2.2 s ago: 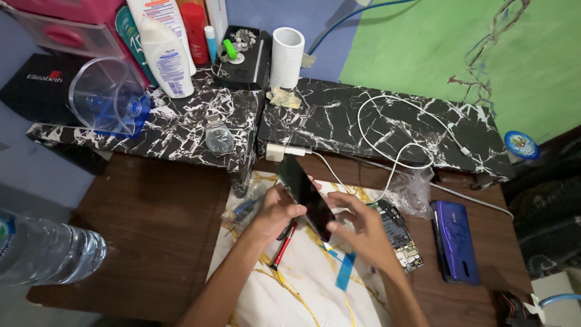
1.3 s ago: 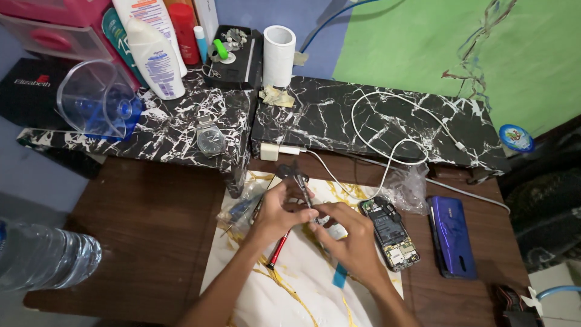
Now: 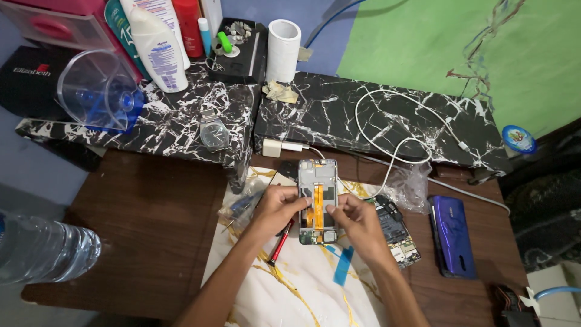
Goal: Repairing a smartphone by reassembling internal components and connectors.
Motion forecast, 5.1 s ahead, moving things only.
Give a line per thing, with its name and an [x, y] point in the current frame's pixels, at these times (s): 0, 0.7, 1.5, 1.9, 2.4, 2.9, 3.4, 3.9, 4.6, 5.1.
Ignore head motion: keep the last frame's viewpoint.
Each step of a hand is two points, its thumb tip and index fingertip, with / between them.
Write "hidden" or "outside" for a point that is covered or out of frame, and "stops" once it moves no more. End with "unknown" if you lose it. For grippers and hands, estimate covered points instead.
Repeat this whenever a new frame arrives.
smartphone screen and frame assembly: [318, 202] [319, 204] [325, 205] [327, 206] [330, 208] [333, 211] [334, 213] [335, 215] [335, 214] [327, 214]
left hand: [309, 201]/[312, 203] [309, 203]/[312, 208] [309, 197]/[319, 204] [310, 198]/[321, 204] [314, 201]/[324, 209] [316, 204]/[327, 211] [317, 207]/[326, 214] [320, 210]/[327, 216] [319, 206]/[328, 211] [318, 208]/[323, 208]
right hand: [329, 209]/[327, 211] [314, 221]/[320, 196] [321, 218]/[323, 193] [317, 215]/[322, 194] [321, 212]/[324, 199] [324, 209]/[325, 199] [326, 208]/[326, 202] [329, 206]/[332, 203] [327, 204]/[324, 202] [316, 223]/[318, 203]

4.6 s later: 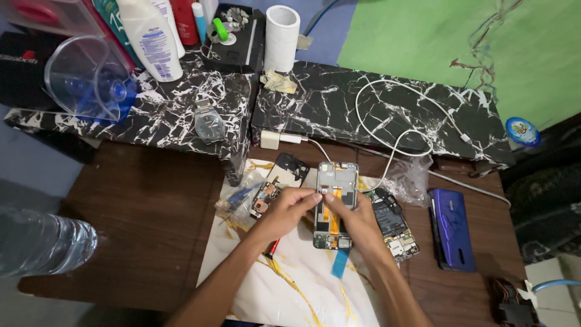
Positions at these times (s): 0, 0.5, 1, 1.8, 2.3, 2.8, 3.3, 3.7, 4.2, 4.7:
smartphone screen and frame assembly: [335, 205] [326, 205] [324, 204] [317, 198] [306, 184] [312, 180] [320, 186] [325, 189] stops
white phone battery with yellow edges: hidden hidden hidden [341, 216] [336, 208] [346, 204] [363, 179] [330, 196] stops
left hand: [319, 197]/[327, 202] [318, 199]/[322, 199] [317, 198]/[321, 195] [309, 191]/[317, 177] [292, 177]/[301, 162] [288, 173]/[299, 165] [302, 183]/[303, 172] [308, 187]/[310, 174] [310, 189]/[316, 175] [311, 191]/[319, 177]
right hand: [327, 195]/[324, 193] [315, 214]/[317, 194] [313, 218]/[322, 185] [364, 198]/[361, 196] [321, 232]/[338, 187] [352, 197]/[351, 198] [375, 186]/[372, 177] [343, 200]/[340, 188] stops

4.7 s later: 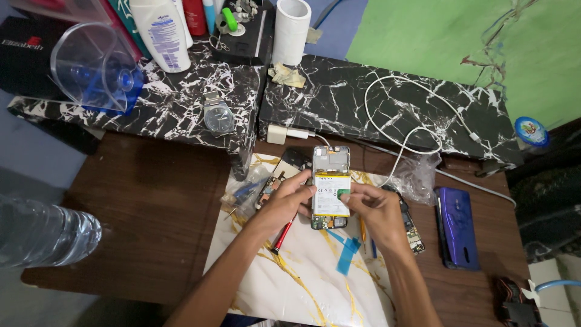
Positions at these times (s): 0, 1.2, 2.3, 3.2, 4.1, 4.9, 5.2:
smartphone screen and frame assembly: [330, 187] [327, 185] [330, 191] [330, 190] [328, 197] [327, 207] [326, 207]
white phone battery with yellow edges: [332, 195] [328, 192] [329, 198] [329, 198] [326, 204] [326, 214] [325, 214]
left hand: [315, 188]/[324, 174] [316, 190]/[316, 169] [317, 195]/[325, 178] [322, 209]/[324, 176] [323, 193]/[325, 182] [323, 191]/[329, 192] [323, 192]/[328, 194]
right hand: [344, 198]/[341, 187] [346, 193]/[349, 186] [339, 193]/[339, 202] [339, 193]/[336, 201] [334, 197]/[329, 195] [333, 198]/[323, 195] [333, 196]/[324, 198]

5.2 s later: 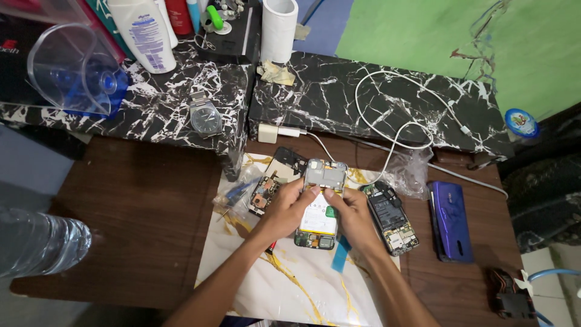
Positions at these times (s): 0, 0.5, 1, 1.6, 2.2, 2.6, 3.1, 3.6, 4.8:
smartphone screen and frame assembly: [320, 204] [325, 200] [323, 187] [316, 194] [322, 202] [323, 205] [322, 208] [317, 207] [323, 197]
white phone battery with yellow edges: [320, 212] [324, 207] [322, 192] [316, 199] [322, 209] [322, 212] [321, 216] [317, 212] [323, 203]
left hand: [317, 189]/[323, 192] [322, 196]/[326, 189] [315, 200]/[323, 190] [313, 188]/[319, 189] [320, 197]/[325, 201] [320, 197]/[324, 205] [319, 194]/[314, 212] [319, 194]/[320, 204] [322, 214]/[324, 218]
right hand: [327, 193]/[318, 196] [332, 186]/[322, 192] [320, 203]/[318, 215] [313, 213]/[312, 222] [325, 196]/[314, 203] [329, 191]/[319, 206] [327, 195]/[319, 213] [327, 192]/[317, 202] [326, 193]/[313, 198]

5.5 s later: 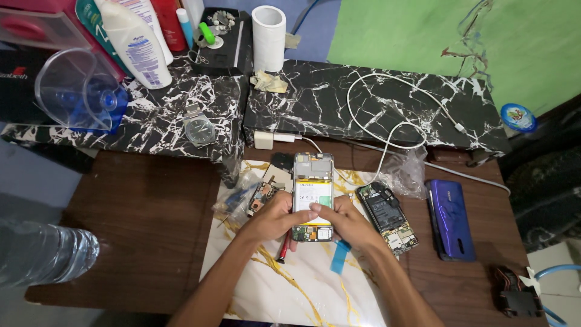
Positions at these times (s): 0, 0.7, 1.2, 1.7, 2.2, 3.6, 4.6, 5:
smartphone screen and frame assembly: [313, 197] [311, 190] [318, 201] [313, 211] [316, 216] [314, 214] [318, 221] [316, 219]
white phone battery with yellow edges: [313, 203] [311, 197] [319, 208] [313, 218] [316, 223] [315, 220] [319, 227] [317, 226]
left hand: [314, 214]/[319, 218] [309, 206]/[313, 213] [316, 219]/[318, 225] [314, 205]/[318, 209] [317, 213]/[315, 222] [308, 197]/[314, 205] [310, 210]/[311, 215] [309, 210]/[316, 209]
right hand: [315, 207]/[316, 224] [312, 214]/[310, 223] [320, 199]/[314, 210] [318, 199]/[310, 214] [318, 202]/[311, 211] [321, 202]/[311, 200] [324, 208]/[314, 209] [323, 211]/[314, 206]

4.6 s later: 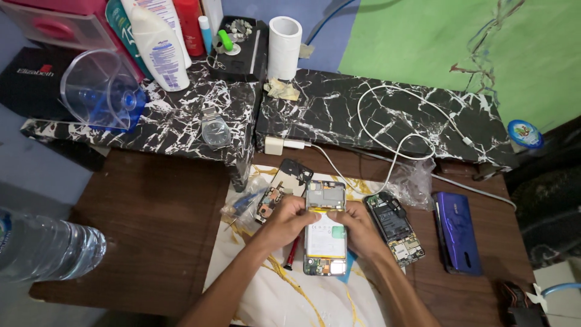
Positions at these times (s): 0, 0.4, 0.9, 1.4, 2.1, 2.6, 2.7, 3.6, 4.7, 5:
left hand: [318, 217]/[319, 222] [317, 217]/[324, 216] [317, 212]/[325, 211] [318, 212]/[326, 209] [319, 213]/[324, 216] stops
right hand: [332, 215]/[322, 216] [331, 219]/[321, 213] [333, 215]/[323, 210] [334, 211]/[324, 208] [330, 212]/[322, 219] [332, 215]/[327, 227] [332, 215]/[327, 226] [330, 214]/[323, 225] stops

